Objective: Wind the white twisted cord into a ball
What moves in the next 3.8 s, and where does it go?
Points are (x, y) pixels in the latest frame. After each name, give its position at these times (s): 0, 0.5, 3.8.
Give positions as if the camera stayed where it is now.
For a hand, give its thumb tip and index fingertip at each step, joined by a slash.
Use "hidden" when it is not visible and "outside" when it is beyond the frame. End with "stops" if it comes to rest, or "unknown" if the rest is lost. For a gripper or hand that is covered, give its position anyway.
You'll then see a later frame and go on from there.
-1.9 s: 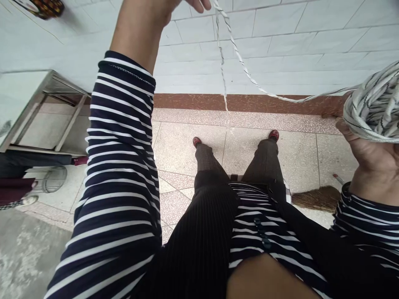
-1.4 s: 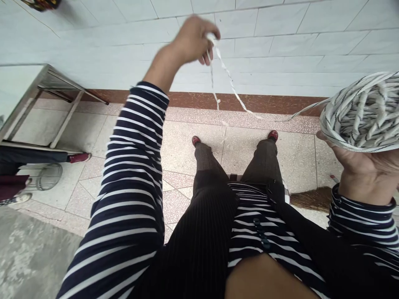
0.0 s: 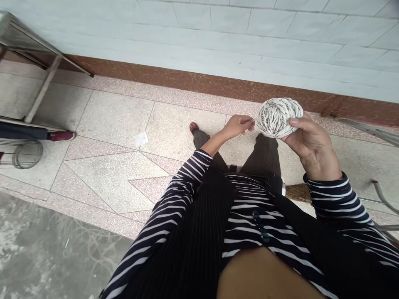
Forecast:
ball of white twisted cord: (279, 117) (279, 111) (276, 126)
left hand: (253, 123)/(254, 128) (247, 135)/(248, 141) (258, 128)/(264, 119)
right hand: (283, 121)/(288, 103) (281, 114)/(289, 95) (283, 129)/(268, 108)

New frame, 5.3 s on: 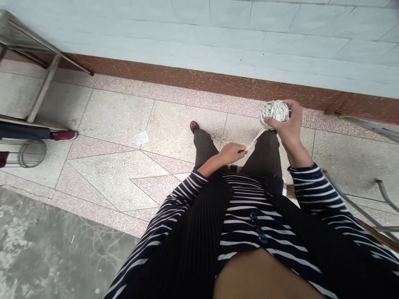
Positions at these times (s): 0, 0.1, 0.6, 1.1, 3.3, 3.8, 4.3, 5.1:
ball of white twisted cord: (274, 114) (263, 124) (248, 153) (253, 146) (386, 125) (382, 118) (394, 124) (272, 131)
left hand: (244, 153)/(243, 158) (246, 153)/(244, 158) (237, 136)/(241, 140) (237, 147)/(244, 147) unknown
right hand: (263, 118)/(280, 103) (253, 128)/(266, 116) (253, 153)/(245, 143) (262, 144)/(251, 135) outside outside/(369, 122) outside (285, 130)/(274, 120)

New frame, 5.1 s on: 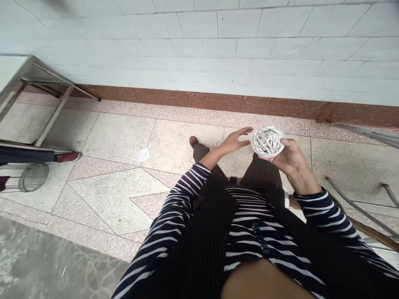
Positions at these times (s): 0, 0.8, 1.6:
ball of white twisted cord: (267, 142) (259, 136) (246, 160)
left hand: (249, 141)/(253, 130) (237, 161)/(241, 159) (241, 147)/(242, 153)
right hand: (277, 140)/(267, 132) (258, 136)/(259, 128) (243, 164)/(239, 151)

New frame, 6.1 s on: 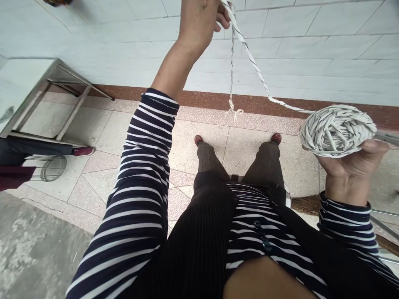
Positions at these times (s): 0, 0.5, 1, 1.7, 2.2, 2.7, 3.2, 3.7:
ball of white twisted cord: (337, 130) (328, 131) (322, 131) (293, 141) (262, 152) (271, 145) (288, 115) (249, 157)
right hand: (362, 140)/(371, 111) (353, 136)/(354, 104) (338, 137)/(349, 103) (301, 144)/(296, 117) (264, 158)/(259, 132) (271, 149)/(271, 132) (271, 124)/(294, 104) (249, 158)/(247, 148)

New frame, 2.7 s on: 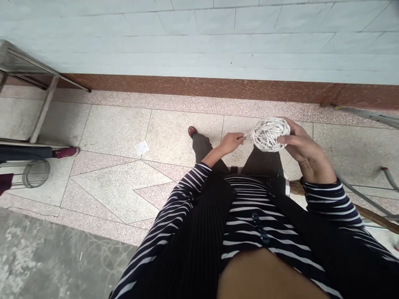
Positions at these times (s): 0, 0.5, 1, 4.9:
ball of white twisted cord: (270, 135) (288, 102) (247, 148) (372, 139)
left hand: (244, 138)/(242, 145) (241, 148)/(241, 155) (239, 135)/(237, 141) (208, 91)/(204, 95)
right hand: (272, 140)/(271, 122) (272, 113)/(297, 89) (248, 150)/(245, 139) unknown

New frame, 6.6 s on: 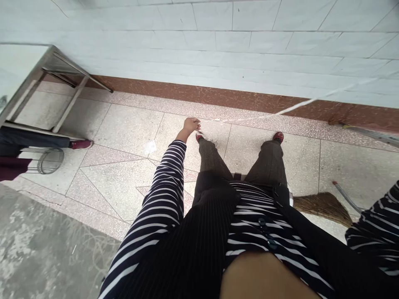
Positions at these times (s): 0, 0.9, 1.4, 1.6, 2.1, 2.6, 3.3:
ball of white twisted cord: hidden outside (281, 118) (285, 123) (297, 129) (290, 135) (275, 140)
left hand: (199, 125)/(199, 122) (210, 74)/(214, 72) (268, 120)/(275, 110) (261, 119)/(264, 123) (241, 113)/(242, 119) (236, 120)/(240, 126) (264, 130)/(265, 132)

